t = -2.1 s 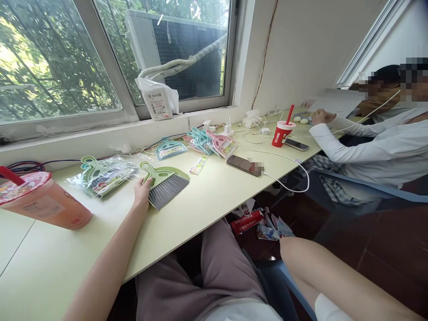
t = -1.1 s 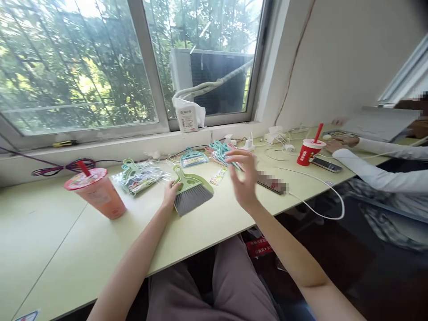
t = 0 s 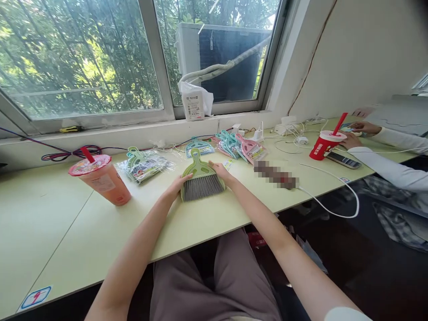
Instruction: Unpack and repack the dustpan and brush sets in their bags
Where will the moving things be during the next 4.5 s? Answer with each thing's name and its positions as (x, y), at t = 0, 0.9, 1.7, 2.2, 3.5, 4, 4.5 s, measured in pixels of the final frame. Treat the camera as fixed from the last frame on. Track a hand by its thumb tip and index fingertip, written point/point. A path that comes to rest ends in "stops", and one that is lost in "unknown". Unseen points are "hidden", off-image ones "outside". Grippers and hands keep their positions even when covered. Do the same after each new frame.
green dustpan and brush set: (200, 179) (191, 169) (191, 167) (194, 168) (193, 168) (194, 166) (196, 165)
colorful paper label card: (227, 166) (215, 163) (201, 178) (202, 178) (201, 175) (201, 172) (202, 170)
left hand: (195, 173)/(195, 175) (189, 171)/(185, 168) (198, 179)/(189, 168) stops
right hand: (207, 161)/(203, 167) (214, 157)/(210, 153) (203, 169)/(203, 159) (205, 168)/(203, 163) (207, 166)/(208, 163) (204, 171)/(204, 168) (204, 170)/(205, 166)

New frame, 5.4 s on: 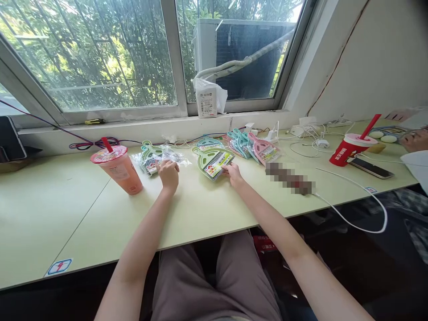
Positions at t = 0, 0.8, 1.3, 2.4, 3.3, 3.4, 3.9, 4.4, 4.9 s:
green dustpan and brush set: (213, 162) (218, 157) (219, 161) (213, 166) (210, 167) (210, 165) (208, 160) (205, 160) (212, 153)
clear plastic bag: (170, 158) (179, 155) (190, 163) (172, 157) (167, 153) (171, 153) (182, 146) (183, 140) (183, 137)
left hand: (173, 168)/(180, 172) (179, 167)/(186, 169) (187, 168)/(191, 164) (178, 172)/(180, 164) (167, 161)/(168, 162) (169, 161)/(171, 162) (186, 164)/(188, 164) (186, 162)/(187, 162) (183, 161)/(184, 159)

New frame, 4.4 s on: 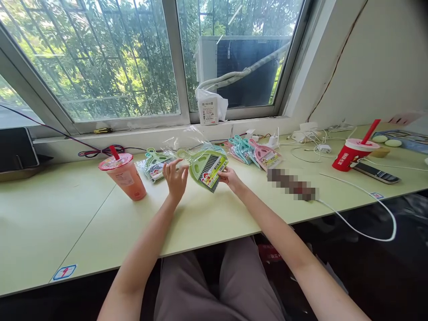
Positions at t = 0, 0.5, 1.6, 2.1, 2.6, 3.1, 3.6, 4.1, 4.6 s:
green dustpan and brush set: (207, 167) (214, 160) (214, 158) (215, 158) (212, 160) (211, 164) (212, 158) (197, 178) (202, 168)
colorful paper label card: (213, 172) (220, 165) (220, 164) (221, 164) (219, 167) (218, 170) (219, 165) (207, 181) (211, 174)
clear plastic bag: (185, 148) (185, 145) (208, 146) (211, 146) (209, 150) (207, 154) (210, 148) (198, 176) (202, 160)
left hand: (188, 169)/(190, 168) (185, 167)/(187, 165) (205, 171)/(209, 169) (205, 173)/(207, 173) (208, 177)/(204, 173) (206, 182)/(203, 176) (209, 184)/(208, 180) (184, 167)/(196, 167) (186, 167)/(198, 165)
right hand: (217, 173)/(217, 168) (221, 168)/(224, 165) (219, 168)/(224, 166) (221, 169)/(225, 166) (219, 170)/(223, 166) (219, 173)/(222, 168) (220, 169)/(223, 164) (210, 181)/(209, 174) (214, 175)/(215, 169)

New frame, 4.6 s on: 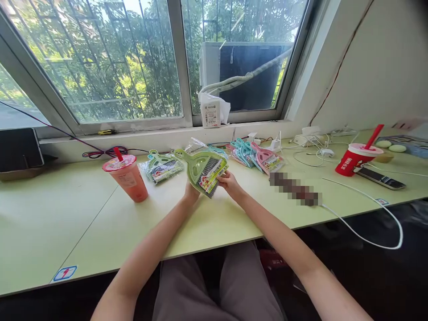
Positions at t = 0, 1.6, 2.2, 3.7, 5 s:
green dustpan and brush set: (204, 170) (219, 171) (213, 169) (222, 162) (211, 165)
colorful paper label card: (213, 177) (227, 181) (222, 184) (228, 169) (217, 171)
clear plastic bag: (204, 162) (219, 167) (214, 163) (222, 161) (212, 163)
left hand: (188, 169)/(200, 168) (224, 192)/(206, 166) (218, 185)/(199, 165) (219, 180)/(223, 181) (214, 178)/(205, 178)
right hand: (216, 177)/(217, 171) (235, 172)/(235, 172) (223, 174)/(227, 172) (226, 173)/(232, 167) (217, 177)/(220, 170)

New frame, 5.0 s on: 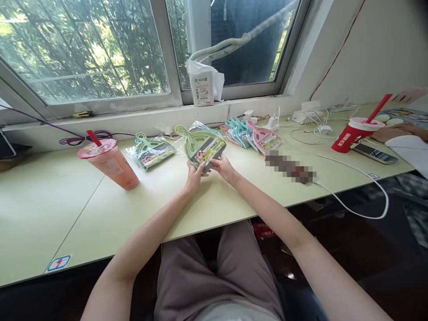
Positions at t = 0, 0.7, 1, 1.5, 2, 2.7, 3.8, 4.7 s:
green dustpan and brush set: (203, 148) (204, 146) (201, 147) (200, 149) (199, 147) (200, 147) (202, 147) (197, 161)
colorful paper label card: (210, 154) (212, 152) (210, 153) (210, 156) (210, 154) (209, 153) (209, 154) (198, 162)
clear plastic bag: (204, 145) (204, 144) (203, 145) (202, 147) (200, 147) (201, 147) (203, 147) (197, 161)
left hand: (206, 161)/(197, 162) (201, 158)/(199, 156) (203, 161)/(199, 157) (202, 161)/(198, 157) (200, 160)/(195, 156) (202, 160)/(198, 156) (205, 162)/(200, 158) (188, 159)/(193, 162)

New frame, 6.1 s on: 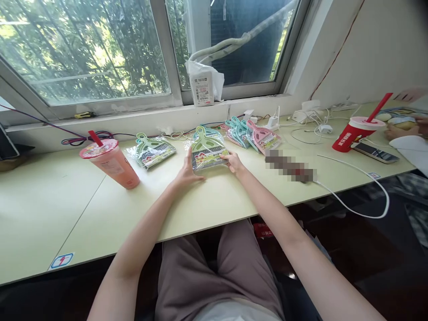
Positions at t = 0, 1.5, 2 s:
green dustpan and brush set: (207, 153) hidden (219, 154)
colorful paper label card: (209, 159) hidden (220, 159)
clear plastic bag: (207, 153) hidden (219, 154)
left hand: (207, 179)/(191, 146) (156, 162)/(157, 163) (153, 162)/(153, 162)

